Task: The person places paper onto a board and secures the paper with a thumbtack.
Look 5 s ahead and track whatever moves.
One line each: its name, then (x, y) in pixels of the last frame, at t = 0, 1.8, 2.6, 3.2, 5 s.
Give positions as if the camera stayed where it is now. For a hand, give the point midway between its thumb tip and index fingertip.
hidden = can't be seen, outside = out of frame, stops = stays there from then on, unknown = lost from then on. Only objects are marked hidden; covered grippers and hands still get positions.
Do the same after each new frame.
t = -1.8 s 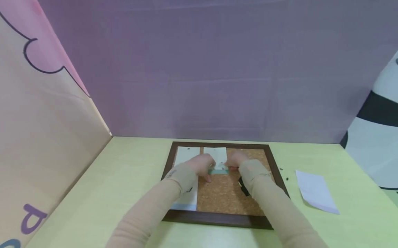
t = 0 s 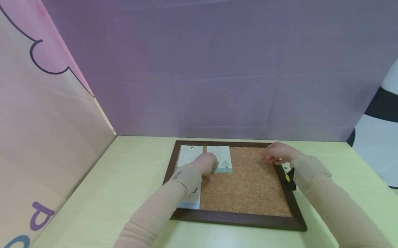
right hand: (263, 155) (287, 166) (287, 167) (287, 167) (290, 165)

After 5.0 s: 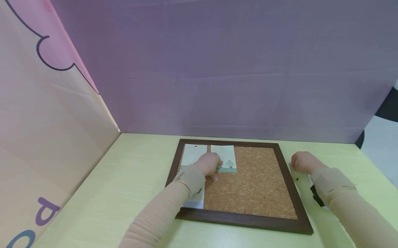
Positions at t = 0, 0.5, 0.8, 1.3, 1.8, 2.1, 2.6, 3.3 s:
small metal thumbtack: hidden hidden hidden hidden hidden hidden (287, 156) (275, 149)

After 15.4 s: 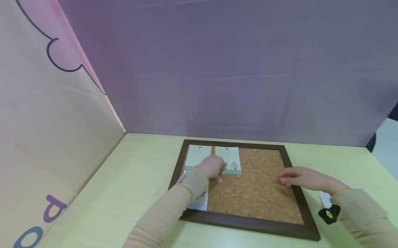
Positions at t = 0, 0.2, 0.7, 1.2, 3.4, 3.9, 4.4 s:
pale lavender paper sheet: (326, 199) (326, 199) (326, 199) (326, 199) hidden (336, 197) (337, 198)
right hand: (279, 180) (285, 177) (301, 176) (311, 178) unknown

